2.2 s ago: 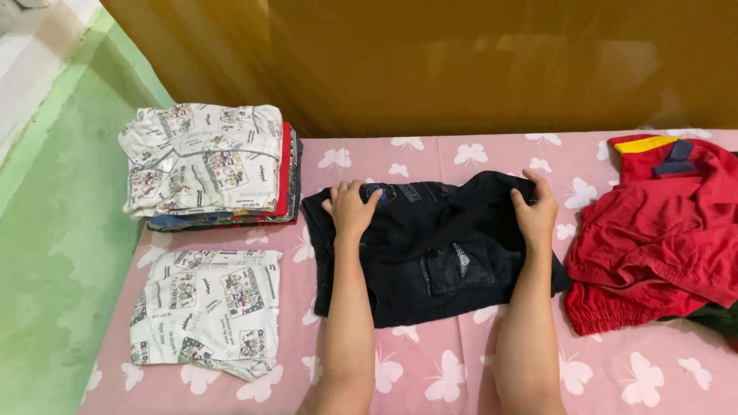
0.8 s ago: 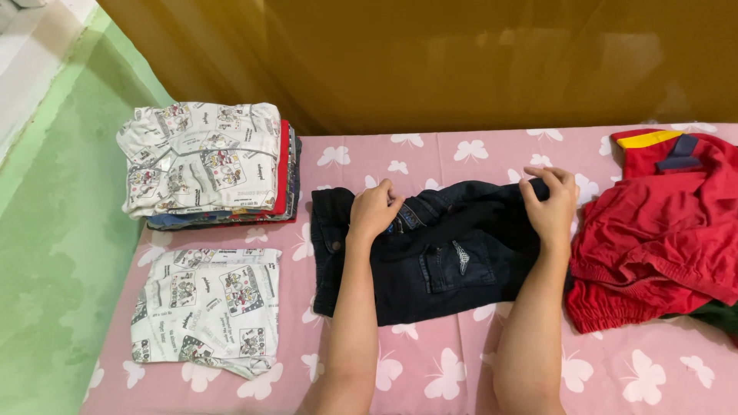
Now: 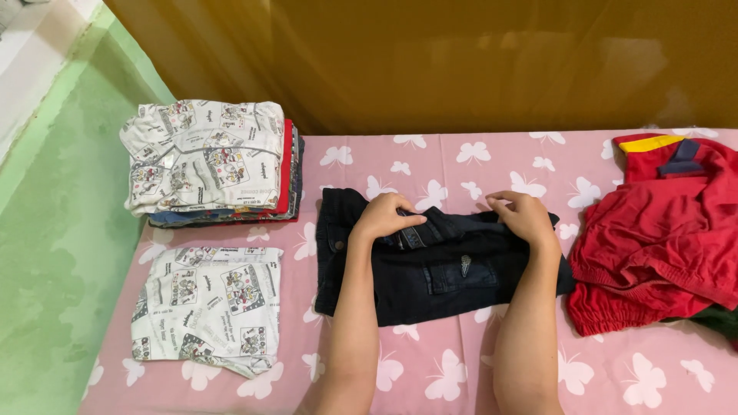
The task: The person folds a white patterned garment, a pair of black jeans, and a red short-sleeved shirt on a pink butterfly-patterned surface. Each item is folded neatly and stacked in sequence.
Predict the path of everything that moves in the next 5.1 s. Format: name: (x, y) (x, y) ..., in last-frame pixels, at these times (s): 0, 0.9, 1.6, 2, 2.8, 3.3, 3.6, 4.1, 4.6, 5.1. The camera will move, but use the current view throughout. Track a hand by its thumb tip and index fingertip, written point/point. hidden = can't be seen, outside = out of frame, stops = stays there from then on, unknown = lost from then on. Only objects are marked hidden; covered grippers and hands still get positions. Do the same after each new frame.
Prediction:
black denim shorts: (438, 261) (439, 259) (440, 240) (437, 239) (440, 237) (441, 237) (439, 238) (443, 242) (449, 241) (445, 233)
left hand: (426, 222)/(416, 220) (423, 211)/(427, 203) (426, 193)/(423, 163) (441, 196)/(446, 189) (492, 244)/(498, 234) (508, 249)/(502, 245) (490, 184)/(483, 179) (476, 175)/(471, 173) (489, 162)/(490, 160) (434, 163)/(431, 153)
right hand: (489, 202)/(489, 197) (480, 228)/(476, 225) (506, 185)/(512, 173) (541, 184)/(546, 175) (557, 202)/(559, 185) (544, 213)/(549, 202) (542, 189)/(550, 180) (542, 190)/(542, 175) (542, 195)/(561, 164) (552, 177)/(545, 164)

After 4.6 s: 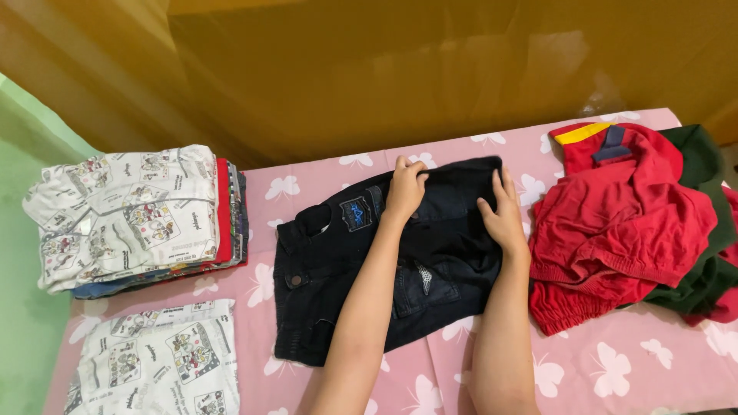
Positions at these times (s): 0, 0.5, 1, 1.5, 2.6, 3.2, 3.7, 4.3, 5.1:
black denim shorts: (399, 258) (392, 253) (397, 246) (387, 246) (381, 236) (386, 228) stops
left hand: (425, 175)/(426, 172) (370, 183)/(366, 174) (277, 219)/(267, 221) (277, 231)/(269, 224) (311, 202)/(310, 199) (444, 292)/(436, 274) (439, 297)/(433, 291) (423, 261)/(423, 258) (380, 259)/(380, 251)
right hand: (479, 200)/(491, 168) (483, 183)/(474, 171) (333, 193)/(327, 185) (312, 208)/(312, 200) (360, 186)/(356, 180) (483, 238)/(489, 227) (485, 258)/(484, 231) (504, 230)/(497, 231) (517, 236)/(504, 213)

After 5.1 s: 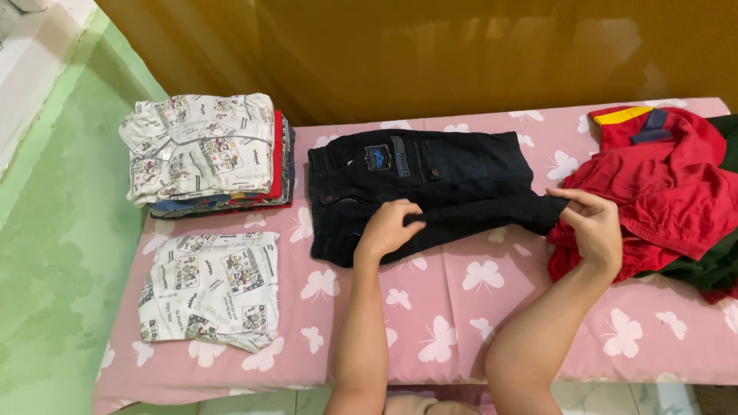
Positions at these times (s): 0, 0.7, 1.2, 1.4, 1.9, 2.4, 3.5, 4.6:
black denim shorts: (429, 194) (426, 175) (425, 171) (426, 170) (429, 171) (424, 169) (416, 166) (417, 167)
left hand: (422, 224)/(422, 217) (404, 144)/(404, 141) (420, 142)/(415, 143) (413, 149)/(407, 145) (348, 170)/(335, 170) (336, 198)/(323, 195) (345, 147)/(341, 139) (454, 196)/(453, 179)
right hand: (562, 212)/(551, 188) (529, 142)/(532, 137) (516, 146)/(521, 129) (502, 144)/(496, 135) (400, 156)/(393, 149) (366, 161)/(361, 154) (408, 137)/(403, 129) (502, 168)/(514, 164)

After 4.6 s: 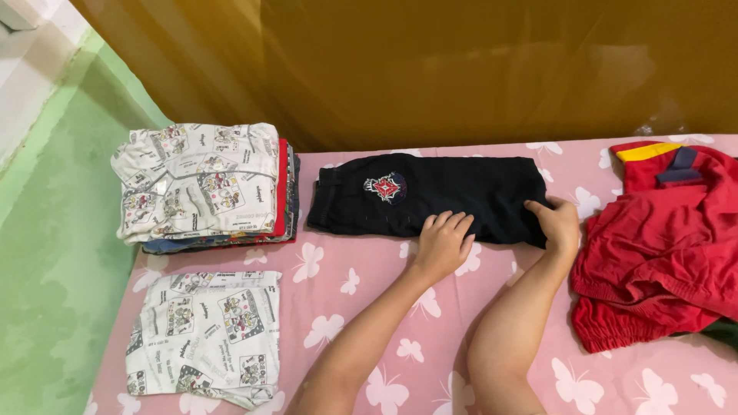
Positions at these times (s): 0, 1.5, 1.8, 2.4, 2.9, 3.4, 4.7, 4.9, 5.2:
black denim shorts: (431, 198) (388, 198) (383, 197) (374, 196) (364, 193) stops
left hand: (473, 235)/(472, 217) (396, 177)/(398, 161) (366, 183)/(371, 160) (326, 188)/(331, 156) (307, 192)/(312, 160) (301, 195)/(305, 171) (313, 195)/(305, 164) (323, 193)/(308, 168) (309, 204)/(309, 181)
right hand: (525, 202)/(537, 198) (389, 211)/(392, 163) (393, 205)/(373, 178) (383, 201)/(378, 183) (350, 213)/(350, 190) (344, 216)/(346, 191) (369, 197)/(366, 186) stops

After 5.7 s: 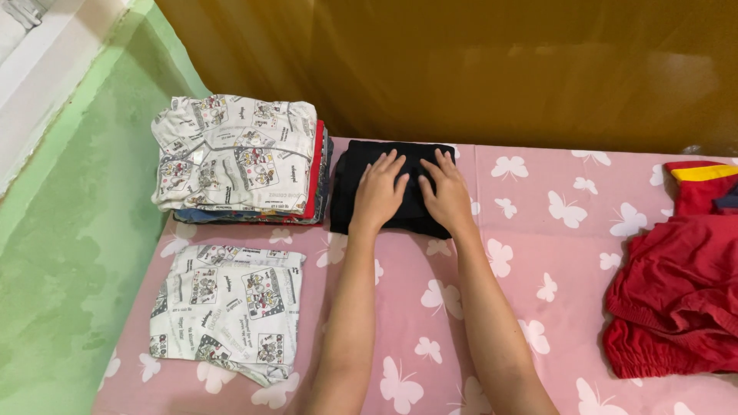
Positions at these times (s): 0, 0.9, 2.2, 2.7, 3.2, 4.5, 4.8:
black denim shorts: (395, 188) (396, 186) (421, 202) (343, 239) (240, 279) (235, 292) (236, 289)
left hand: (407, 175)/(405, 156) (374, 179)/(339, 165) (381, 181)/(359, 162) (270, 234)/(245, 214) (147, 272)/(128, 258) (193, 271)/(178, 255) (203, 270)/(183, 253)
right hand: (421, 177)/(420, 160) (434, 177)/(440, 161) (463, 199)/(459, 177) (376, 251)/(369, 225) (256, 301)/(252, 262) (193, 348)/(221, 279) (197, 348)/(225, 276)

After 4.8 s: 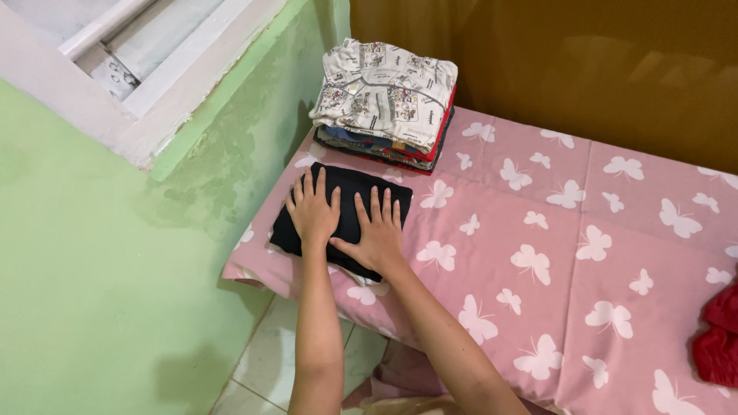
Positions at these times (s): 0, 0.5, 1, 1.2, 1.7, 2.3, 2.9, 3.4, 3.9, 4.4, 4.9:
red elastic-waist shorts: (722, 309) (722, 309) (722, 309) (722, 309) (722, 309) (722, 309) outside outside outside outside outside
left hand: (337, 188)/(323, 171) (338, 194)/(324, 176) (439, 173)/(446, 164) (505, 181)/(510, 176) (641, 238)/(647, 237) (700, 286)/(709, 281) (698, 287)/(709, 283) (705, 292)/(713, 287) (717, 299)/(698, 289) (688, 280)/(688, 270) (671, 256)/(668, 252)
right hand: (328, 244)/(357, 196) (341, 236)/(361, 200) (474, 203)/(471, 196) (552, 210)/(548, 203) (707, 273)/(703, 264) outside outside outside outside/(737, 256) outside outside

